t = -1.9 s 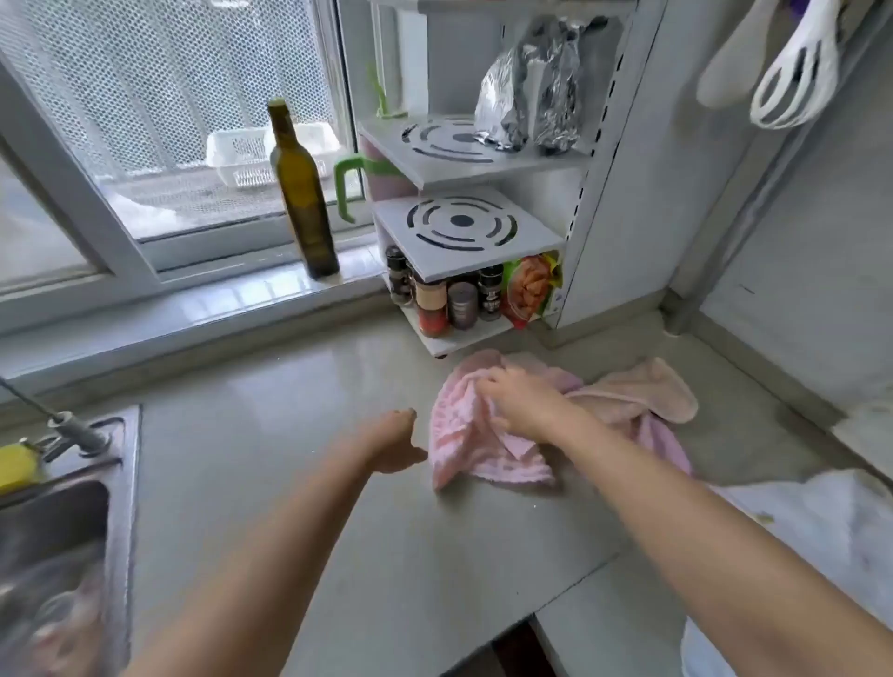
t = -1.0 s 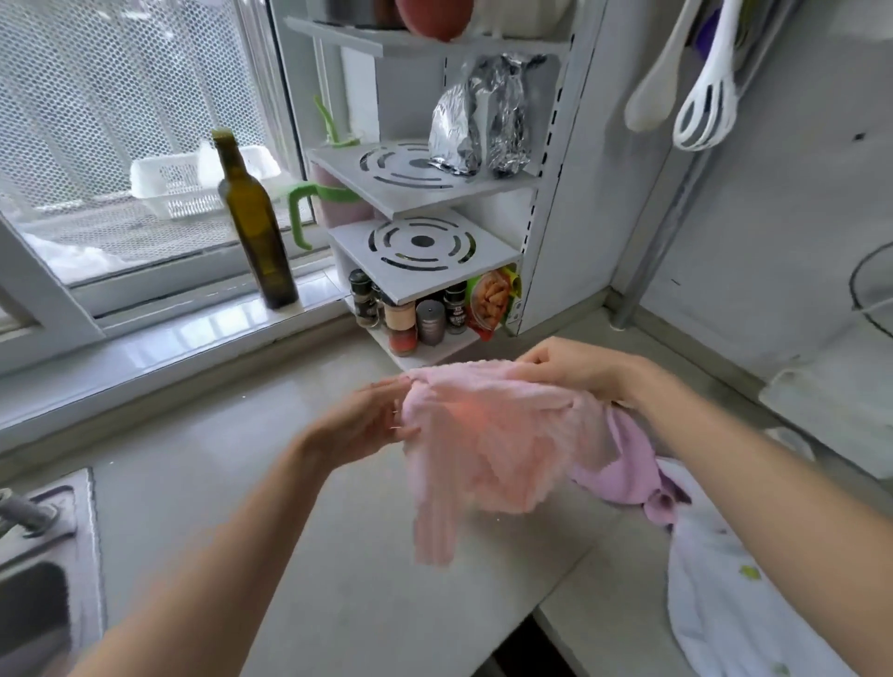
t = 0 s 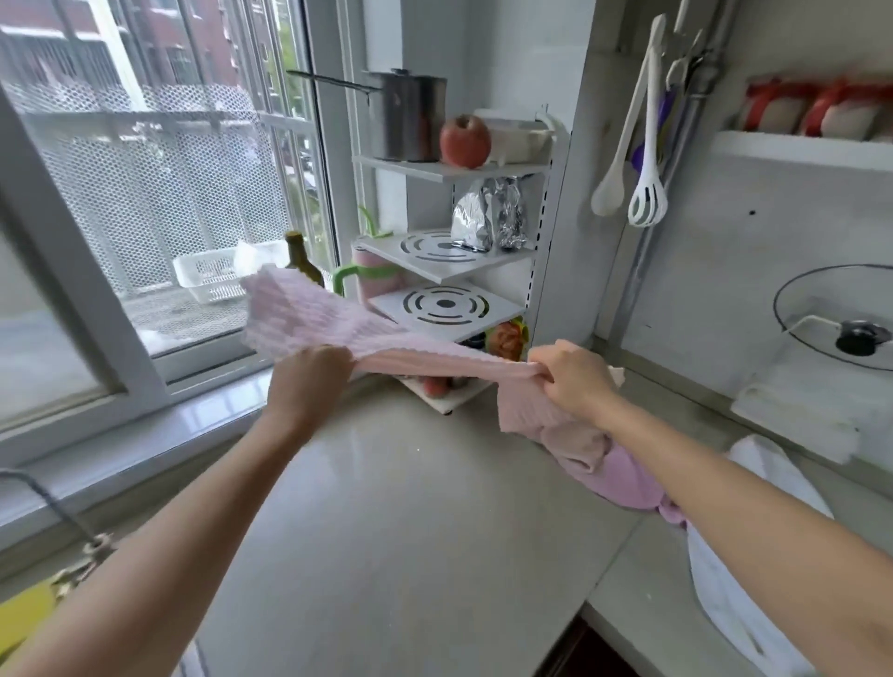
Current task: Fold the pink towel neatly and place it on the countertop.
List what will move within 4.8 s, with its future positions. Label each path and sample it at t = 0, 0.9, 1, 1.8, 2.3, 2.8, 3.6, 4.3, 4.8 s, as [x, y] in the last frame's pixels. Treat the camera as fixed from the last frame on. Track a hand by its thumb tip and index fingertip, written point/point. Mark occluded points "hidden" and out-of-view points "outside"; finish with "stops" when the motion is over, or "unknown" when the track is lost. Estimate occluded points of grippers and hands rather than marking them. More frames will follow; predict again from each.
light pink ribbed towel: [405, 352] [395, 537] [397, 540] [416, 525] [434, 530] [448, 523] [369, 519] [353, 547] [397, 577]
left hand: [344, 359]/[340, 368] [472, 504]/[466, 477] [475, 510]/[467, 480] [571, 608]/[578, 588] [613, 650]/[595, 614] [608, 568]/[603, 577] [285, 539]/[289, 549] [234, 580]/[231, 593] [273, 596]/[279, 599]
right hand: [542, 365]/[539, 377] [538, 489]/[526, 472] [513, 483]/[504, 459] [564, 482]/[548, 472] [582, 477]/[563, 471] [566, 464]/[566, 457] [374, 420]/[363, 420] [297, 471]/[295, 474] [380, 495]/[377, 497]

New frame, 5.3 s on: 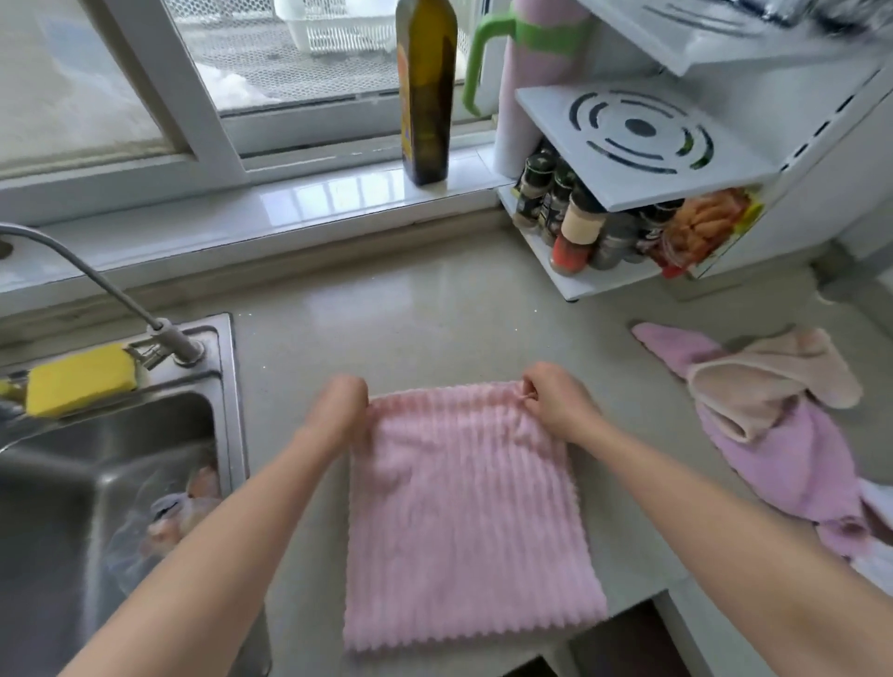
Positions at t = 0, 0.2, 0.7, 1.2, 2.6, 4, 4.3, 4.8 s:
light pink ribbed towel: [467, 516] [469, 505] [467, 502] [473, 490] [474, 483] [476, 532] [478, 519] [476, 529]
left hand: [370, 402]/[355, 411] [364, 396]/[355, 407] [352, 396]/[356, 403] [354, 390]/[353, 399] [452, 584]/[431, 519] [406, 484]/[388, 498] [403, 450]/[392, 464] [394, 504]/[356, 473]
right hand: [527, 394]/[526, 398] [517, 382]/[525, 384] [514, 405]/[516, 403] [523, 355]/[533, 363] [522, 574]/[523, 506] [543, 488]/[560, 498] [548, 473]/[565, 486] [579, 492]/[578, 500]

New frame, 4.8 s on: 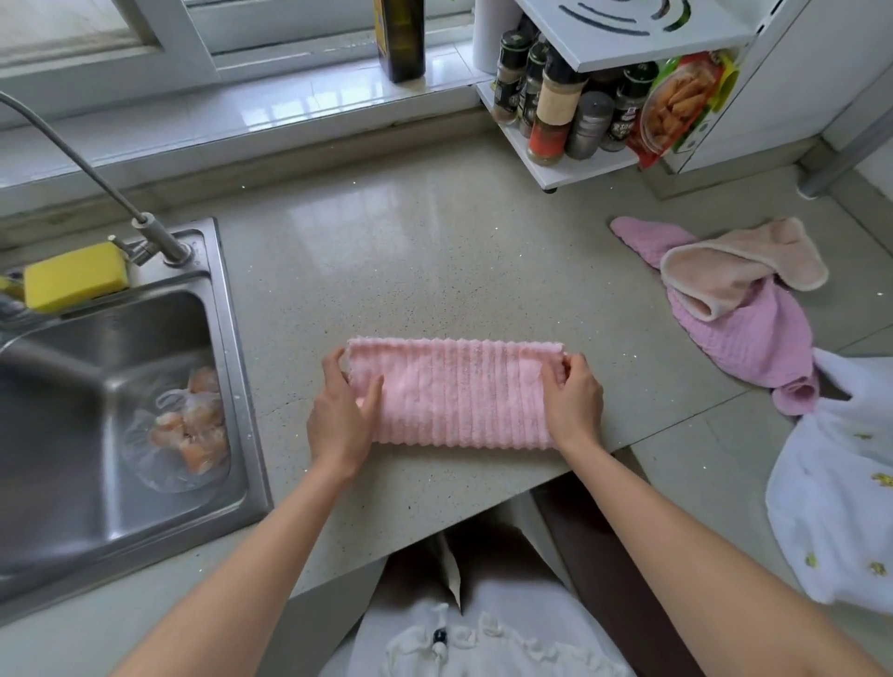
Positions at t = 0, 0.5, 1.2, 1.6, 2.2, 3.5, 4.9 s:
light pink ribbed towel: [455, 394] [456, 398] [456, 398] [455, 398] [473, 384] [511, 366] [432, 248]
left hand: [378, 372]/[343, 348] [408, 365]/[402, 327] [398, 364]/[373, 328] [387, 366]/[366, 388] [438, 326]/[433, 321] [518, 384]/[499, 340] [648, 269]/[649, 244]
right hand: [551, 362]/[550, 371] [498, 361]/[512, 325] [528, 367]/[552, 332] [462, 402]/[459, 354] [525, 349]/[519, 334] [537, 364]/[557, 331] [772, 271]/[770, 253]

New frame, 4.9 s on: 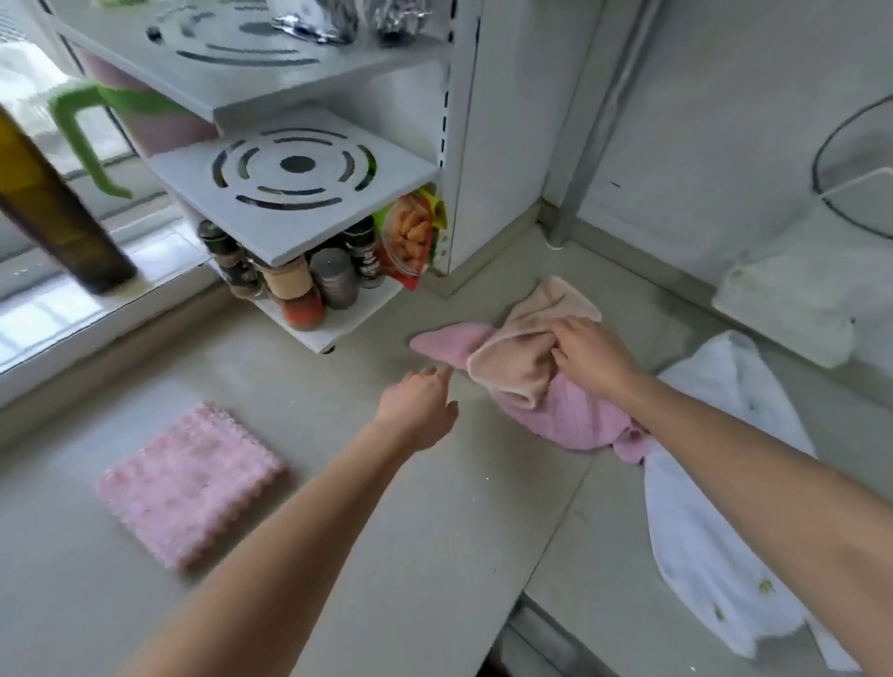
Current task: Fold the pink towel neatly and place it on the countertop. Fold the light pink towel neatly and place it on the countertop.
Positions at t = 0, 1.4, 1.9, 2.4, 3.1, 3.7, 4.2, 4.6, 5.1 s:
peach towel with white trim: [533, 342] [484, 326] [458, 517] [468, 579] [441, 551] [415, 536] [403, 529] [401, 535] [423, 522]
left hand: [455, 397]/[447, 365] [364, 224]/[375, 240] [376, 585]/[378, 602] [356, 550]/[349, 581] [315, 526]/[313, 535] [325, 502]/[327, 521] [287, 517]/[298, 524] [299, 519]/[281, 499] [393, 541]/[351, 488]
right hand: [558, 345]/[550, 326] [566, 247]/[555, 258] [565, 563]/[568, 569] [533, 502]/[553, 512] [500, 453]/[496, 447] [495, 455]/[476, 442] [455, 501]/[451, 452] [453, 498]/[454, 446] [472, 479]/[481, 429]

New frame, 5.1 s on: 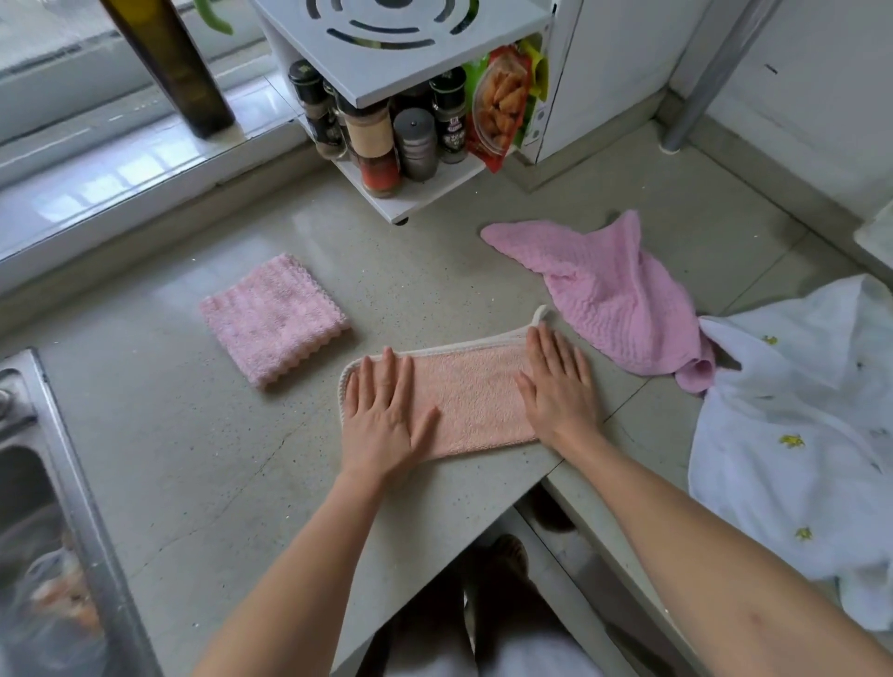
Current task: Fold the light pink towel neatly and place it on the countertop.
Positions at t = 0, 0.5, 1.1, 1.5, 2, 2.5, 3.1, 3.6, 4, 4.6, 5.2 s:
peach towel with white trim: [463, 398] [478, 402] [508, 403] [482, 407] [474, 384] [444, 394] [401, 379] [351, 356] [254, 314] [220, 285] [270, 310]
left hand: [434, 406]/[403, 355] [468, 459]/[462, 362] [412, 377]/[378, 369] [453, 399]/[460, 401] [469, 402]/[484, 367] [416, 344]/[434, 343] [353, 312]/[376, 324] [316, 362]/[317, 375] [189, 313]/[212, 330] [156, 288]/[178, 310] [209, 309]/[210, 319]
right hand: [517, 370]/[536, 327] [538, 372]/[550, 379] [603, 356]/[625, 388] [513, 368]/[520, 377] [469, 368]/[462, 357] [488, 340]/[482, 298] [457, 329]/[491, 344] [393, 363]/[354, 320] [338, 320]/[279, 297] [254, 234]/[261, 254] [293, 264]/[297, 254]

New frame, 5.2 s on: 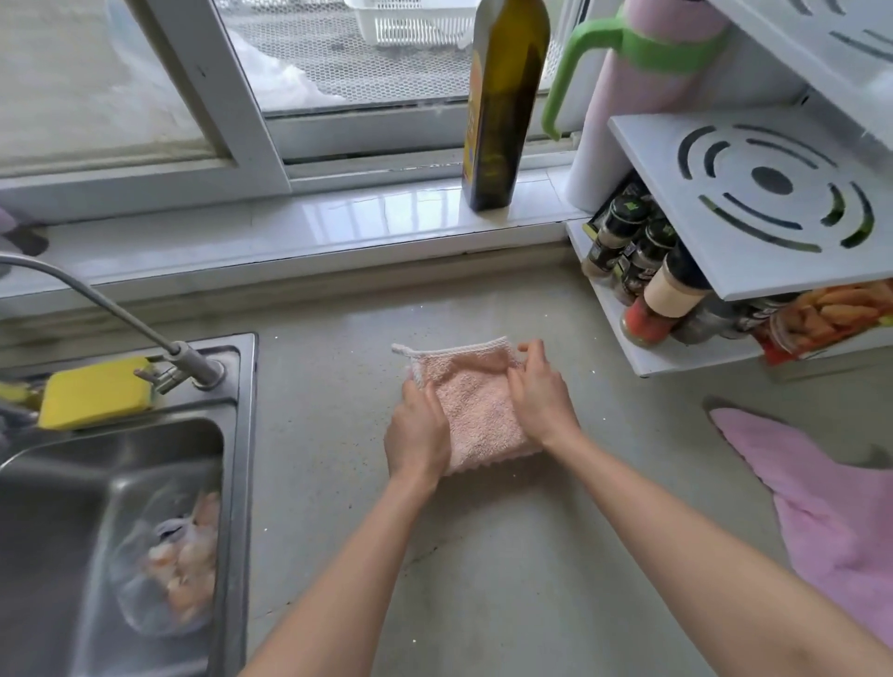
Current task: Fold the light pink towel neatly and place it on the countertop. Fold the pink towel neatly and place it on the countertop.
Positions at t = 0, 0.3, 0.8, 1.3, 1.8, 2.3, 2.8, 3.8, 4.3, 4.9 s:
bright pink waffle-textured towel: [830, 510] [830, 510] [830, 510] [812, 518] [786, 582] [809, 616] [857, 580] [713, 508] [671, 525] [671, 525]
left hand: [426, 381]/[413, 383] [450, 374]/[438, 344] [472, 381]/[449, 351] [747, 551]/[737, 521] [806, 520]/[825, 492] [884, 551]/[876, 545] outside/[863, 585] outside/[735, 666] [780, 553]/[784, 506] [814, 484]/[798, 450]
right hand: [513, 366]/[518, 355] [486, 380]/[482, 347] [517, 412]/[511, 387] outside outside [874, 556]/[861, 529] outside outside outside outside

